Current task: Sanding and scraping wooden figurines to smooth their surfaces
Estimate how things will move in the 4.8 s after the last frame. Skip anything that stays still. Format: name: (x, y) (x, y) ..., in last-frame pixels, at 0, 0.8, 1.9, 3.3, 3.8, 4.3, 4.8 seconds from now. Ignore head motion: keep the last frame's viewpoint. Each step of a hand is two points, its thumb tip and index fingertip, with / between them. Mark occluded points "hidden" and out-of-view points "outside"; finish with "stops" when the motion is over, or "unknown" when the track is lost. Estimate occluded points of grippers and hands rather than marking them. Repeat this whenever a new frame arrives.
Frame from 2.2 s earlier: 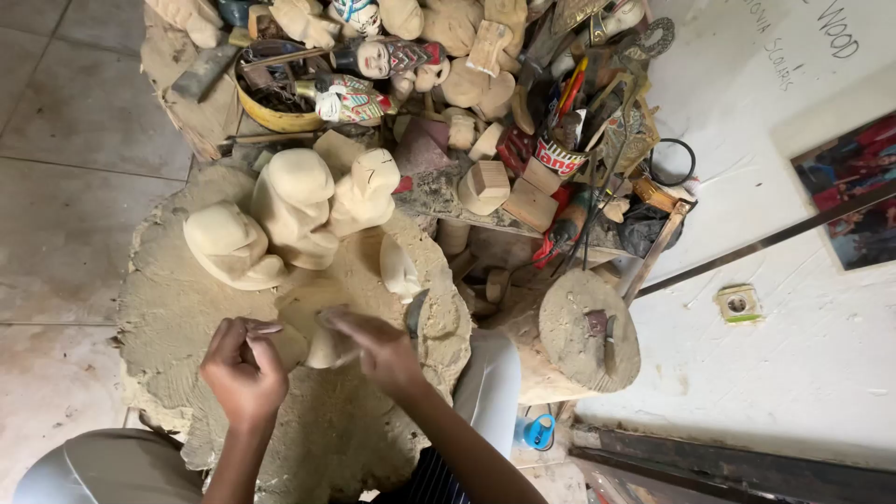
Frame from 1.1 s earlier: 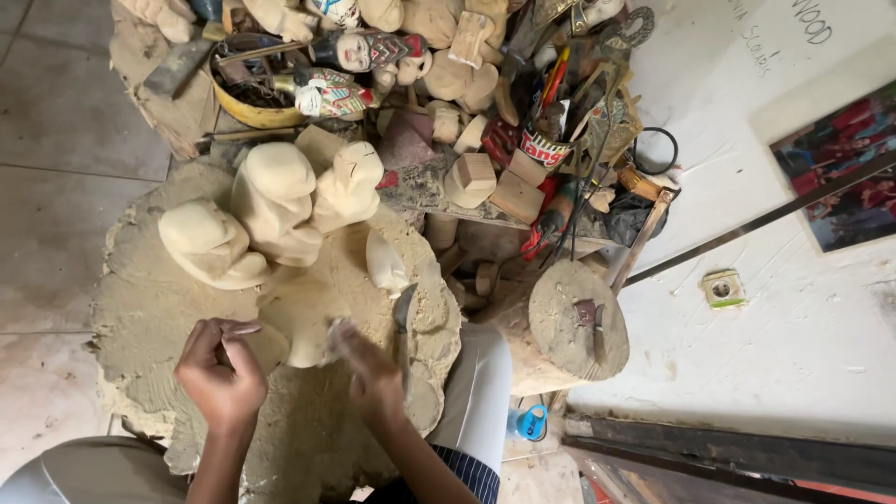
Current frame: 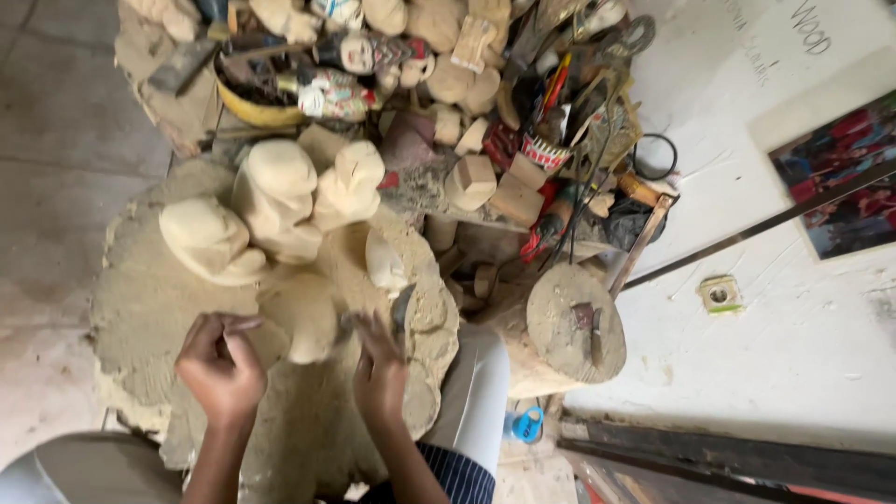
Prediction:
pale carved wooden figurine: (287, 325) (254, 335) (260, 331) (259, 329) (262, 343) stops
sandpaper piece with blue-white backing: (353, 326) (381, 335) (331, 324) (361, 333) (373, 337) stops
left hand: (226, 327)/(259, 324) (314, 318)/(288, 274) (306, 300)/(292, 278) (308, 301)/(302, 282) (315, 321)/(304, 291) (389, 350)/(366, 312) (183, 315)/(238, 295)
right hand: (380, 343)/(354, 319) (382, 344)/(380, 326) (340, 334)/(326, 319) (377, 335)/(366, 329) (349, 354)/(338, 327) (429, 345)/(386, 327) (280, 388)/(279, 305)

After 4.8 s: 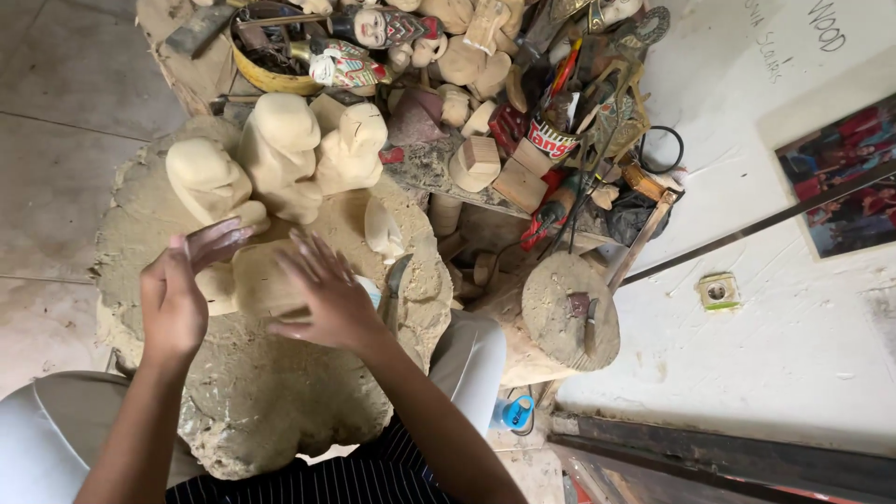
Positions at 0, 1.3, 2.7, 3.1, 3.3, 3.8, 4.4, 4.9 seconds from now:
pale carved wooden figurine: (255, 281) (271, 274) (285, 313) (303, 288) (300, 290) (309, 291) stops
sandpaper piece with blue-white backing: (367, 291) (367, 291) (367, 291) (367, 291) (367, 291) (351, 292) (318, 274) (316, 263)
left hand: (177, 236)/(232, 230) (257, 267)/(213, 242) (255, 247)/(246, 265) (309, 309)/(279, 257) (272, 283)/(274, 261) (328, 298)/(312, 249) (335, 333)/(302, 244) (334, 345)/(305, 248)
right hand: (268, 330)/(272, 249) (324, 292)/(312, 236) (326, 293)/(329, 303) (322, 310)/(322, 274) (316, 315)/(320, 280) (361, 331)/(357, 278) (327, 297)/(310, 269) (325, 289)/(308, 266)

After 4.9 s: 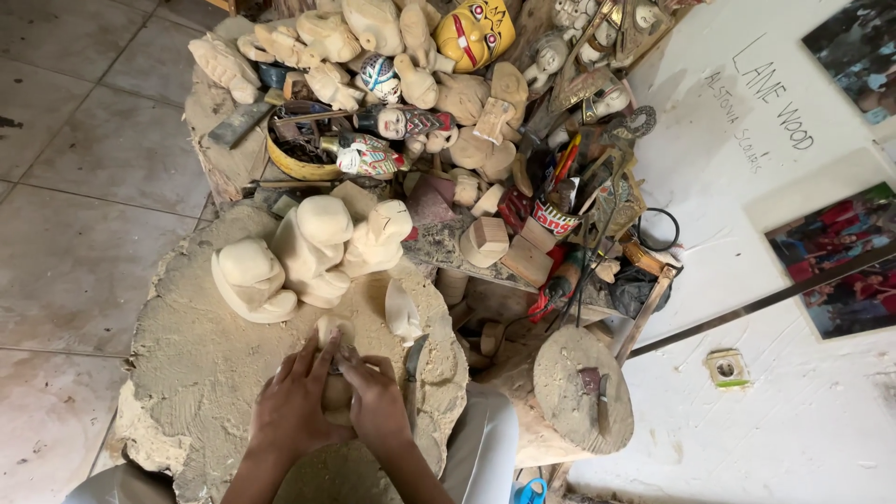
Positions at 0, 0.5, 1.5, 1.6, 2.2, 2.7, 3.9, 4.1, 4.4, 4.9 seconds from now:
sandpaper piece with blue-white backing: (344, 353) (340, 378) (367, 413) (374, 404) (369, 397) (360, 369) (354, 322) (355, 331) stops
left hand: (355, 436)/(332, 336) (344, 432)/(329, 338) (372, 441)/(351, 337) (374, 437)/(348, 335) (371, 440)/(346, 338) (359, 435)/(338, 339) (374, 435)/(315, 349) stops
right hand: (352, 379)/(336, 356) (361, 407)/(335, 385) (384, 421)/(357, 414) (403, 411)/(378, 398) (389, 409)/(366, 400) (368, 393)/(354, 377) (359, 343)/(349, 317) (363, 357)/(351, 330) (359, 358)/(353, 334) (354, 361)/(349, 338)

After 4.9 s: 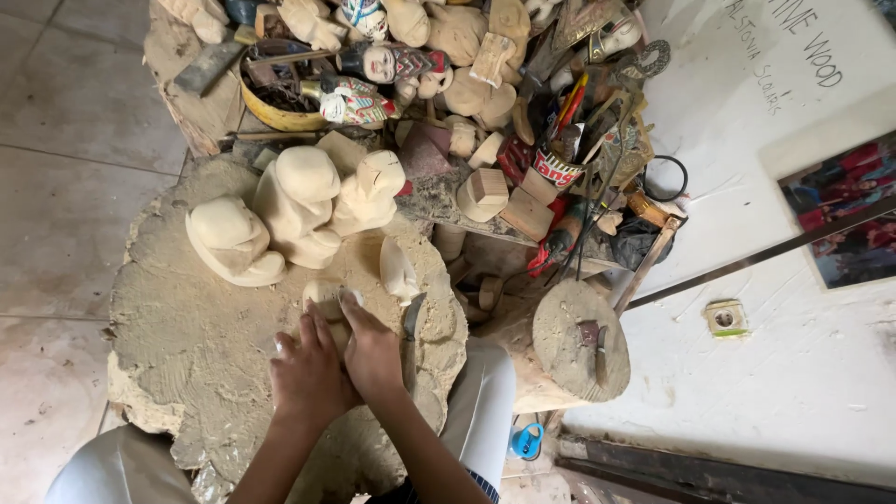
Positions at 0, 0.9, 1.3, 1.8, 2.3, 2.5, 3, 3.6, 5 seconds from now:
sandpaper piece with blue-white backing: (353, 298) (353, 299) (355, 301) (352, 293) (345, 275) (349, 281) stops
right hand: (350, 323)/(344, 299) (358, 321)/(347, 296) (365, 327)/(347, 300) (361, 321)/(345, 293) (357, 299)/(338, 275) (364, 304)/(342, 282) (362, 310)/(350, 288) (351, 303)/(341, 287) (325, 313)/(341, 273)

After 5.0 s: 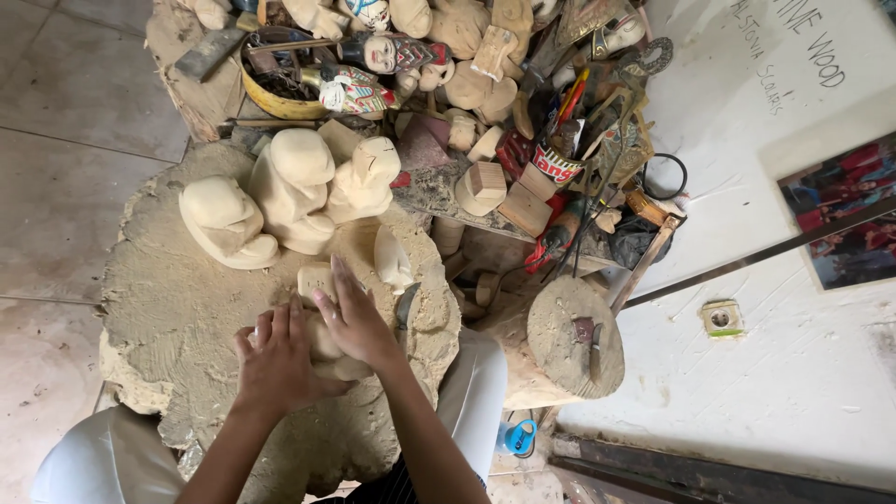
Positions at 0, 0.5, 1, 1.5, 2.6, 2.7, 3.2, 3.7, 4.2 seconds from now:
pale carved wooden figurine: (321, 326) (323, 329) (313, 337) stops
sandpaper piece with blue-white backing: (342, 269) (335, 285) (362, 292) (356, 304) (349, 281) (347, 288) stops
left hand: (357, 383)/(296, 296) (344, 394)/(291, 293) (321, 411)/(291, 304) (368, 366)/(311, 293) (340, 327)/(304, 262) (342, 326)/(305, 262) (348, 328)/(303, 263) stops
right hand: (314, 295)/(332, 257) (332, 319)/(322, 281) (349, 289)/(345, 264) (345, 298)/(365, 260) (361, 310)/(343, 287) (358, 314)/(338, 294) (356, 316)/(341, 297) (357, 308)/(343, 292) (363, 311)/(345, 290)

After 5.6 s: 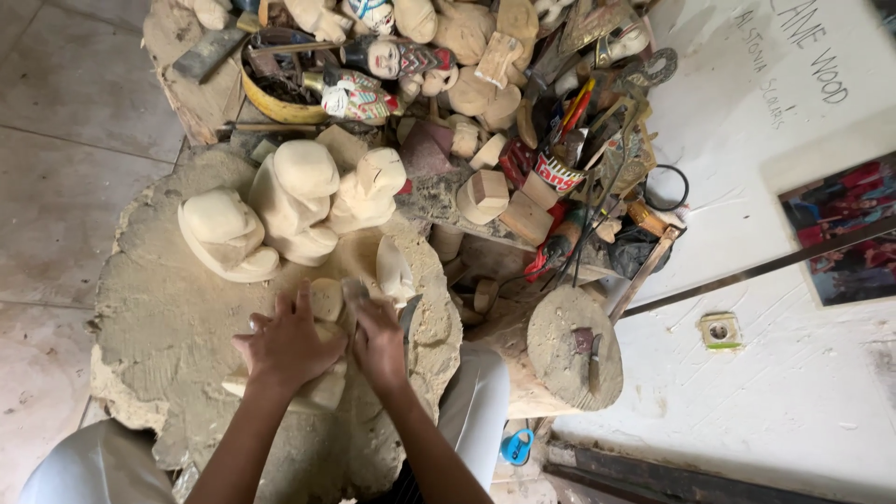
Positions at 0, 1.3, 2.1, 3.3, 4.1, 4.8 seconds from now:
left hand: (347, 338)/(302, 283) (354, 335)/(303, 286) (343, 332)/(301, 292) (344, 326)/(297, 295) (347, 319)/(297, 299) (346, 315)/(299, 295)
right hand: (367, 317)/(348, 298) (361, 327)/(338, 301) (351, 326)/(335, 303) (357, 320)/(342, 295) (361, 321)/(347, 294) (359, 302)/(340, 284)

